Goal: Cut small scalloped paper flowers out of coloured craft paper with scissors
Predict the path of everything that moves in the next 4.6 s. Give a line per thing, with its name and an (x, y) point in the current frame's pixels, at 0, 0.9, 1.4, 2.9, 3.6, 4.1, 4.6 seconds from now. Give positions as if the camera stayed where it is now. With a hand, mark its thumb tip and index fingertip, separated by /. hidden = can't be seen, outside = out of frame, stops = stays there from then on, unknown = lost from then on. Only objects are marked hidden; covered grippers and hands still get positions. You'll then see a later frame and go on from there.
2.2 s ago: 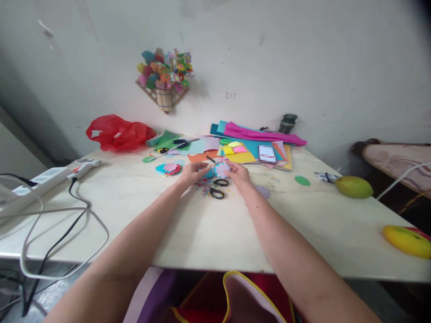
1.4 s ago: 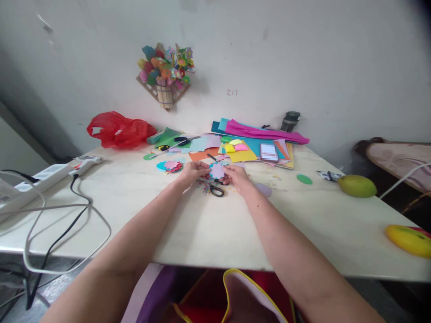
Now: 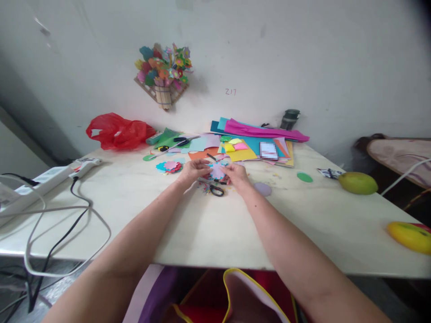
left hand: (214, 170)/(210, 164) (212, 168)/(207, 172) (212, 168)/(207, 172) (215, 171)/(211, 174) (215, 172)/(213, 174) (210, 162)/(211, 171) (212, 170)/(208, 172)

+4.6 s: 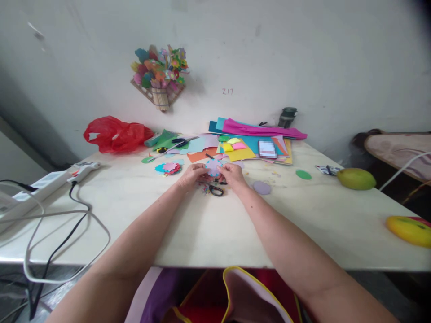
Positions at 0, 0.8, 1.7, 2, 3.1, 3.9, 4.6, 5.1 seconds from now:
black-handled scissors: (213, 187) (213, 187) (214, 185) (213, 182) (223, 170) (224, 169) (224, 167) (221, 171)
lilac, blue and red paper flower stack: (213, 169) (212, 166) (198, 161) (197, 159) (200, 161) (212, 175) (205, 165) (201, 162)
left hand: (211, 170)/(207, 173) (216, 169)/(213, 170) (204, 160)/(200, 161) (202, 158)/(198, 160) (202, 162)/(201, 162) (214, 179)/(211, 179) (207, 166)/(206, 167) (202, 163)/(201, 163)
right hand: (216, 167)/(220, 173) (214, 166)/(219, 173) (213, 182)/(213, 176) (216, 187)/(212, 179) (218, 172)/(222, 174) (215, 174)/(218, 165) (216, 170)/(220, 165) (214, 176)/(220, 179)

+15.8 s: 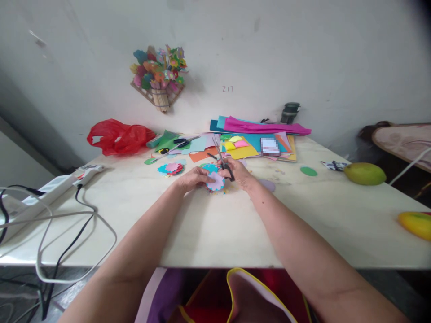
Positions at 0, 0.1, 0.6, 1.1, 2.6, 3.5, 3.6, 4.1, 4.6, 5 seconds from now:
lilac, blue and red paper flower stack: (215, 182) (214, 181) (210, 170) (203, 162) stops
left hand: (215, 182)/(211, 182) (215, 181)/(211, 181) (213, 173)/(211, 173) (205, 163)/(203, 164) stops
right hand: (218, 174)/(219, 165) (218, 173)/(219, 165) (215, 174)/(218, 167) (214, 170)/(219, 171) (212, 175)/(218, 178) stops

